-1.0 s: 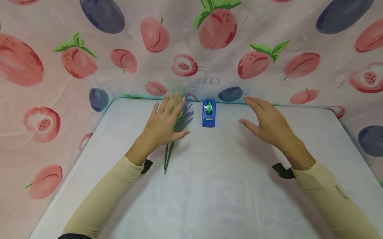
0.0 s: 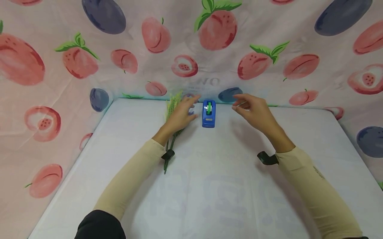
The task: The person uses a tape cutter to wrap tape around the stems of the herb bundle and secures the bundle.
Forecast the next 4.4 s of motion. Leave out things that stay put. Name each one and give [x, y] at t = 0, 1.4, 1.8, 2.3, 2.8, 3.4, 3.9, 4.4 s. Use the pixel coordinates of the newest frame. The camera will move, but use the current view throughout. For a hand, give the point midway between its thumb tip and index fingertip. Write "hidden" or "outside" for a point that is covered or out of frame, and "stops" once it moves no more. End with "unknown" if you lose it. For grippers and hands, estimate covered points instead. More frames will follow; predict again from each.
left hand: [200, 106] [209, 108] stops
right hand: [234, 103] [219, 102] [213, 103] [207, 106] [210, 105] stops

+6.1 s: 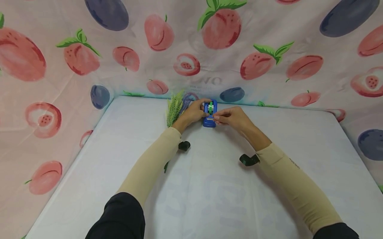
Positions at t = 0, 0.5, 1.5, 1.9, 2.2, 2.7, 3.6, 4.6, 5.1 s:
right hand: [215, 117] [215, 119] [215, 121] [215, 125] [215, 127] [214, 131] [213, 136] [209, 147] [209, 152]

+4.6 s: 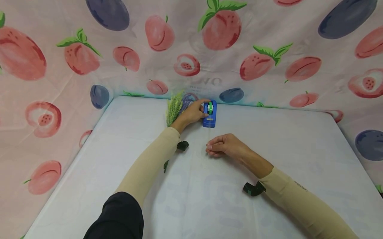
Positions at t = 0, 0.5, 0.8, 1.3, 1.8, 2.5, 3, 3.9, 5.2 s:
green and purple herb bundle: [174, 116] [174, 116] [174, 116] [174, 116] [174, 116] [174, 116] [174, 116] [174, 116] [182, 122]
left hand: [211, 108] [211, 108] [211, 108] [211, 108] [211, 108] [202, 108] [193, 110] [174, 126] [177, 145]
right hand: [209, 147] [209, 152] [209, 153] [210, 155] stops

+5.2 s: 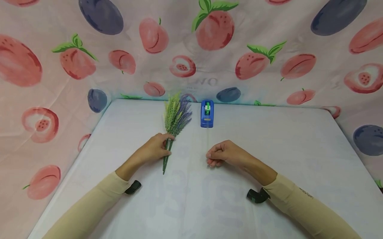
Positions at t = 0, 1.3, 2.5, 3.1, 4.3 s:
green and purple herb bundle: [174, 123] [174, 123] [183, 120] [205, 116] [237, 134]
left hand: [175, 146] [166, 138] [173, 150] [185, 149] [202, 145]

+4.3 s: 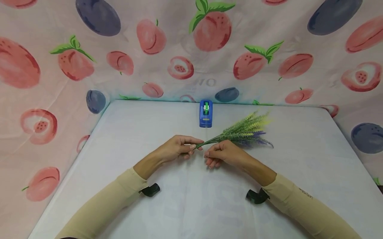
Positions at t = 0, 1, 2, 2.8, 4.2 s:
green and purple herb bundle: [232, 135] [242, 139] [246, 144] [249, 145] [248, 142]
right hand: [206, 157] [208, 146] [208, 149] [212, 148] [212, 146]

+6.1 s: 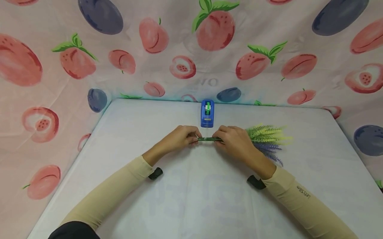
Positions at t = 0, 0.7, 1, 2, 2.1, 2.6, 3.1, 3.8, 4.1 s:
green and purple herb bundle: [251, 139] [252, 137] [250, 135] [250, 134] [250, 134] [249, 132] [249, 133] [250, 133] [249, 127]
left hand: [200, 140] [200, 138] [199, 137] [200, 135] [200, 134] [200, 132] [200, 132] [199, 129] [199, 128]
right hand: [215, 140] [216, 137] [215, 137] [216, 134] [216, 134] [215, 133] [216, 132] [216, 131] [215, 129]

